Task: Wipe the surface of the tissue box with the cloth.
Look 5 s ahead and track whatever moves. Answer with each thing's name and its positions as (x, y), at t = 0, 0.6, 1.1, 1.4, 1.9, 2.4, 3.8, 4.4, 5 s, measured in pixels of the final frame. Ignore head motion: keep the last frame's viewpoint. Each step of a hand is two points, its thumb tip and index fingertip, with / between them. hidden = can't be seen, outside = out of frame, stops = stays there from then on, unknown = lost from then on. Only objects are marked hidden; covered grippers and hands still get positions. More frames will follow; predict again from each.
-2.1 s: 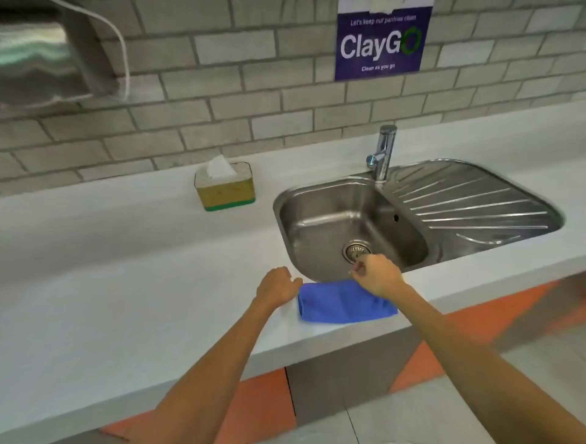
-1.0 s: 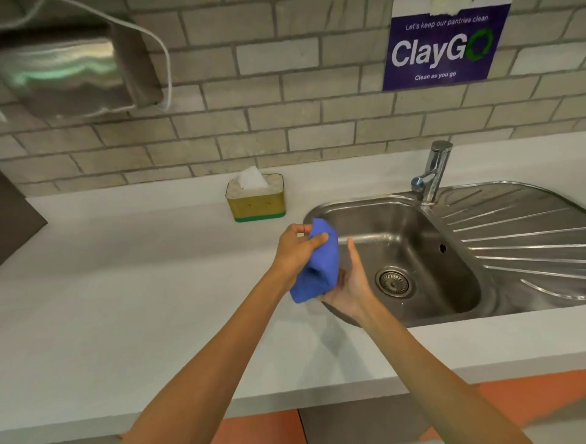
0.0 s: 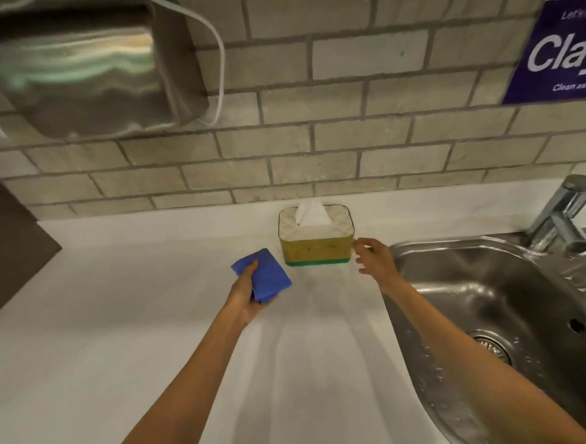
blue cloth: (263, 275) (272, 233) (255, 275) (247, 285) (251, 264) (265, 273) (292, 291) (266, 285) (290, 289)
yellow and green tissue box: (316, 236) (318, 235) (313, 289) (310, 304) (310, 293) (312, 289) (312, 291) (308, 291) (305, 288)
left hand: (254, 265)/(270, 266) (284, 231)/(277, 231) (265, 266)/(265, 277) (259, 272)/(256, 285) (261, 254)/(259, 272) (282, 280)/(262, 256) (319, 303)/(311, 277) (278, 283)/(268, 256) (302, 287)/(297, 266)
right hand: (352, 242)/(354, 241) (344, 236)/(346, 223) (346, 276)/(359, 263) (344, 281)/(353, 269) (348, 266)/(338, 259) (337, 262)/(338, 266) (332, 266)/(345, 250) stops

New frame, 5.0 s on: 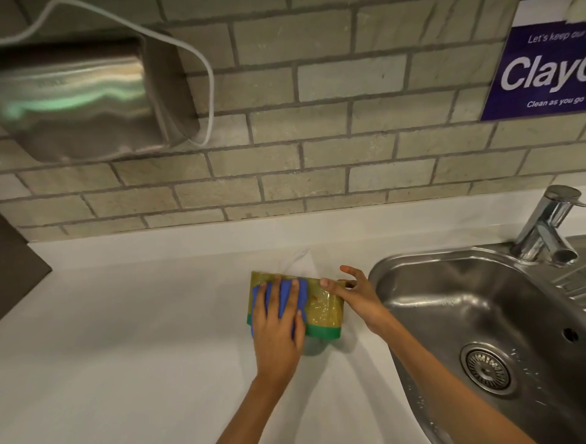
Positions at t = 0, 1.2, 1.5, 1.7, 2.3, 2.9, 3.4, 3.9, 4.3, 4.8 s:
blue cloth: (280, 306) (313, 324) (274, 299) (291, 312) (260, 324) (257, 316) (250, 310) (250, 312) (253, 311) (266, 294)
yellow and green tissue box: (297, 305) (295, 300) (294, 299) (291, 296) (286, 295) (292, 295) (301, 294) (303, 306) (308, 314) (311, 308)
left hand: (293, 304)/(287, 282) (335, 338)/(336, 303) (291, 298)/(280, 273) (309, 317)/(295, 283) (257, 308)/(245, 302) (271, 299)/(252, 297) (252, 291)/(254, 293) (258, 288)/(254, 286) (258, 281)/(261, 296) (268, 286)/(255, 268)
right hand: (320, 282)/(337, 266) (320, 281)/(340, 266) (314, 283)/(339, 265) (311, 283)/(336, 265) (283, 344)/(302, 297) (294, 350)/(297, 315) (342, 290)/(342, 272) (337, 291)/(348, 281) (338, 288)/(347, 289) (338, 283)/(329, 283)

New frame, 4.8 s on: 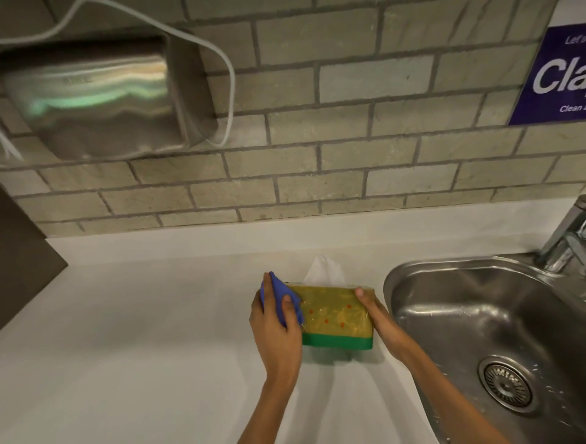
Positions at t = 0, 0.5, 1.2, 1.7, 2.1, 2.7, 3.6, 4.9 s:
blue cloth: (282, 299) (294, 297) (316, 316) (324, 331) (331, 316) (338, 318) (306, 278) (278, 314)
yellow and green tissue box: (328, 316) (326, 310) (324, 308) (323, 304) (323, 305) (319, 296) stops
left hand: (284, 292)/(271, 271) (309, 300)/(299, 275) (336, 325)/(330, 294) (344, 340)/(341, 306) (353, 321)/(347, 296) (363, 322)/(354, 296) (327, 273)/(309, 250) (286, 301)/(273, 305)
right hand: (358, 292)/(345, 289) (352, 285)/(347, 288) (356, 282)/(344, 287) (360, 280)/(343, 290) (354, 282)/(344, 291) (353, 281)/(341, 292) (345, 280)/(339, 285) (315, 328)/(326, 322)

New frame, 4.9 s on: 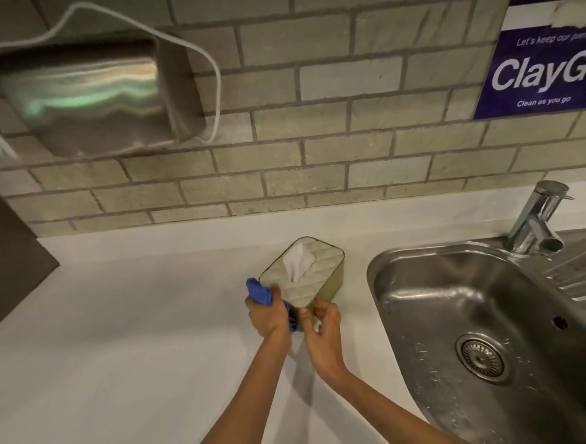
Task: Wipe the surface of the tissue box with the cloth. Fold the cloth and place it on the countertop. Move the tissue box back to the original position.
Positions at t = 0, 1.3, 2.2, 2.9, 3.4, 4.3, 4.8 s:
blue cloth: (267, 298) (320, 327) (341, 399) (394, 424) outside outside outside
left hand: (274, 285)/(263, 291) (288, 339)/(289, 331) (289, 401)/(292, 404) (359, 428)/(357, 428) outside (297, 321)/(296, 317) (277, 280)/(283, 279)
right hand: (302, 308)/(312, 302) (365, 309)/(362, 313) (376, 381)/(376, 370) (464, 431)/(470, 434) outside (381, 288)/(381, 286) (328, 269)/(345, 249)

